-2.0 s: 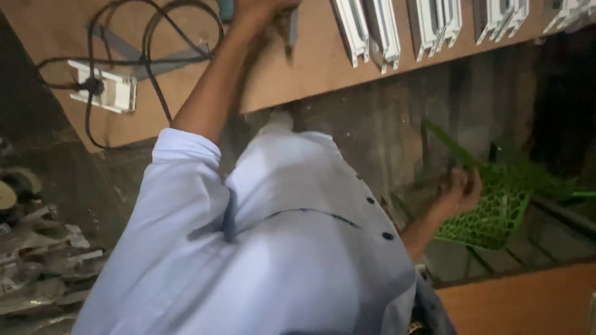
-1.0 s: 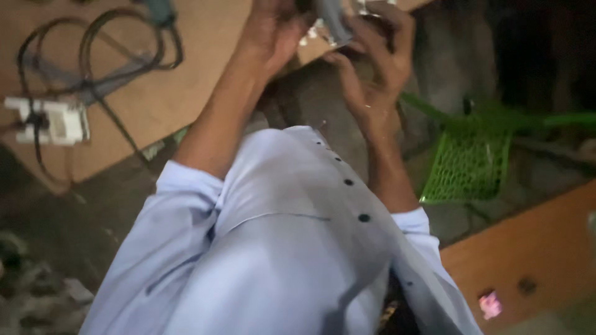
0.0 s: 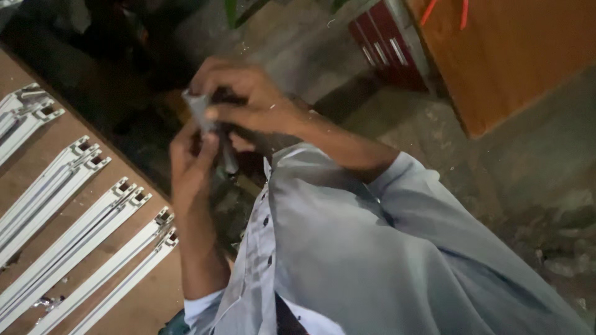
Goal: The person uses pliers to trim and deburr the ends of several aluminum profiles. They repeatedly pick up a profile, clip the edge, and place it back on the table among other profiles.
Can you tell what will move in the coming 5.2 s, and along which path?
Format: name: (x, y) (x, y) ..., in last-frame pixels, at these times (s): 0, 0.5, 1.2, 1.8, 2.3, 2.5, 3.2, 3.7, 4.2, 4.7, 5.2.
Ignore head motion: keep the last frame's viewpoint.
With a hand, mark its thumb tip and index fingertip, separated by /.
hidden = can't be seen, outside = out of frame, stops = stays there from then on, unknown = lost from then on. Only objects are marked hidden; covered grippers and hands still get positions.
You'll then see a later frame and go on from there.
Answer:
short gray metal channel profile: (209, 126) (225, 77) (192, 69) (182, 163) (184, 224) (185, 229) (189, 224) (187, 200) (181, 200) (172, 196) (173, 210)
orange-handled cutting pliers: (447, 7) (447, 7) (443, 17) (290, 87) (289, 148) (317, 122) (328, 112) (296, 139) (293, 142) (305, 116) (315, 96)
left hand: (210, 129)/(210, 112) (234, 86)/(237, 83) (210, 84)/(196, 68) (175, 178)/(210, 171) (171, 253)/(202, 238) (171, 256)/(203, 243) (177, 247)/(205, 243) (173, 229)/(189, 198) (167, 228)/(186, 190) (161, 222)/(182, 189) (160, 227)/(184, 231)
right hand: (208, 114)/(208, 100) outside outside (314, 113)/(312, 125) (286, 175)/(279, 167) (322, 121)/(300, 111) (342, 128)/(314, 130) (297, 168)/(310, 160) (301, 172)/(315, 171) (322, 120)/(312, 128) (345, 90)/(313, 100)

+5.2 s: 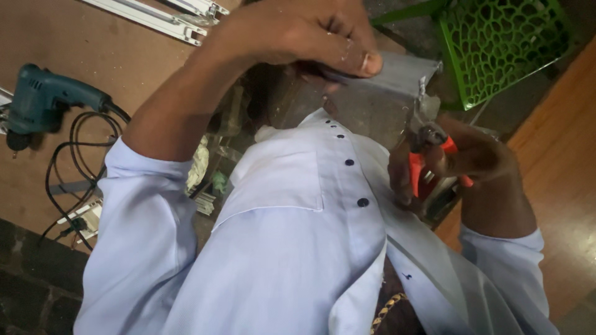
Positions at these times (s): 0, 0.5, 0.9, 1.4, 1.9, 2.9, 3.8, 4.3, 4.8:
short gray metal channel profile: (384, 72) (387, 83) (388, 77) (384, 62) (387, 65) (387, 65) (391, 43) (410, 66) (410, 55)
orange-handled cutting pliers: (429, 142) (433, 148) (433, 145) (434, 139) (437, 140) (436, 141) (442, 132) (450, 148) (449, 141)
left hand: (372, 67)/(335, 87) (379, 70)/(351, 96) (375, 65)/(329, 91) (373, 67)/(343, 76) (378, 70)/(352, 80) (380, 71)/(365, 76) (383, 54)/(380, 31) (394, 83)/(388, 53) (397, 65)/(394, 41)
right hand: (465, 166)/(432, 143) (440, 174)/(415, 162) (446, 178)/(421, 185) (437, 157)/(424, 147) (435, 161)/(424, 142) (445, 159)/(429, 154) (441, 161)/(419, 162) (458, 173)/(434, 179) (462, 172)/(425, 172)

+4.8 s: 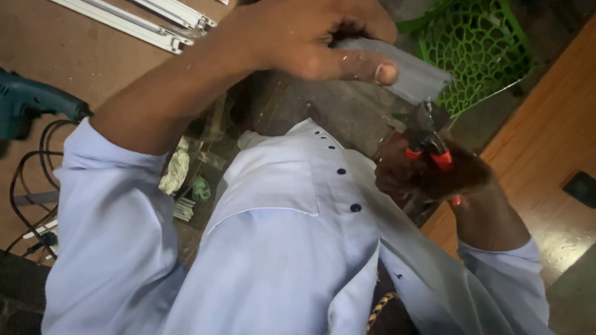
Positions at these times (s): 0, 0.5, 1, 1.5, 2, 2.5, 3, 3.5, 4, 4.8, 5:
short gray metal channel profile: (397, 68) (404, 72) (411, 80) (404, 80) (388, 71) (383, 68) (409, 38) (422, 29) (434, 38) (428, 24) (447, 48)
orange-handled cutting pliers: (428, 148) (431, 151) (434, 159) (431, 159) (429, 146) (413, 140) (426, 128) (435, 109) (445, 137) (445, 107) (451, 139)
left hand: (385, 77)/(382, 54) (389, 85)/(379, 66) (395, 90)/(381, 72) (379, 98)/(382, 69) (360, 81)/(376, 43) (352, 71)/(356, 36) (384, 47)/(408, 10) (399, 48)/(387, 21) (384, 51)/(416, 12) (389, 45)/(399, 23) (392, 56)/(413, 30)
right hand: (440, 177)/(406, 176) (455, 175)/(410, 184) (482, 174)/(412, 186) (468, 167)/(419, 181) (437, 131)/(422, 159) (403, 179)/(411, 159) (468, 140)/(422, 148) (433, 102)/(421, 128) (476, 143)/(441, 149) (445, 124)/(433, 131) (469, 180)/(442, 160)

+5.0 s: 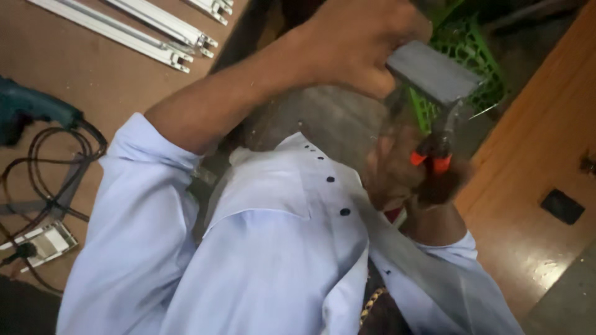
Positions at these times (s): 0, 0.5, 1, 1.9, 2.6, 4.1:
short gray metal channel profile: (428, 71) (416, 70) (430, 80) (397, 48) (367, 17) (375, 100)
orange-handled cutting pliers: (434, 151) (411, 142) (431, 162) (412, 120) (449, 143) (412, 148)
left hand: (380, 77)/(397, 54) (382, 77)/(404, 39) (390, 83)/(405, 58) (395, 60)/(391, 41) (383, 64)/(357, 59) (342, 106)/(340, 83)
right hand: (452, 187)/(427, 171) (430, 134)/(399, 152) (434, 194)/(423, 182) (419, 187)/(407, 150) (487, 156)/(480, 130) (381, 151)/(379, 155)

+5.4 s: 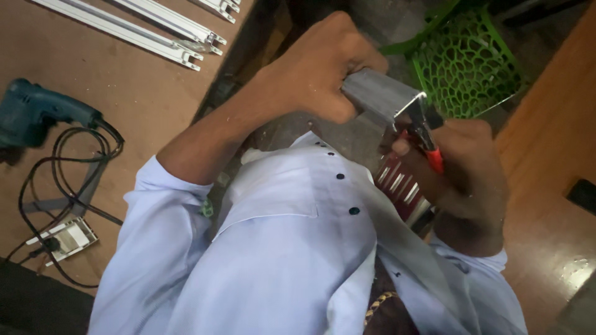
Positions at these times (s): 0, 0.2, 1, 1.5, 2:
short gray metal channel profile: (378, 95) (379, 97) (361, 89) (375, 83) (384, 97)
orange-handled cutting pliers: (424, 142) (424, 142) (428, 143) (430, 156) (431, 157)
left hand: (346, 106)/(345, 81) (342, 107)/(346, 83) (335, 89)/(332, 60) (345, 76)/(359, 52) (359, 104)/(367, 80)
right hand: (392, 141)/(396, 140) (393, 141)/(393, 148) (401, 159)/(403, 156) (436, 185)/(424, 176) (449, 185)/(437, 198)

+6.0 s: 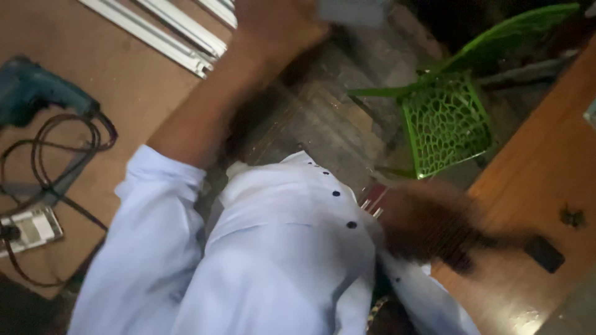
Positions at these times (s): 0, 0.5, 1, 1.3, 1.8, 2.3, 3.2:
short gray metal channel profile: hidden (345, 37) (366, 50) (364, 55) (367, 53) (344, 29) (347, 84)
orange-handled cutting pliers: hidden (428, 130) (382, 126) (392, 118) (399, 115) (462, 142) (413, 165)
right hand: (511, 187)/(466, 209) (435, 143)/(394, 162) (385, 132)/(349, 157) (395, 125)/(358, 148) (395, 134)/(381, 155) (520, 129)/(478, 162) (439, 165)/(398, 192)

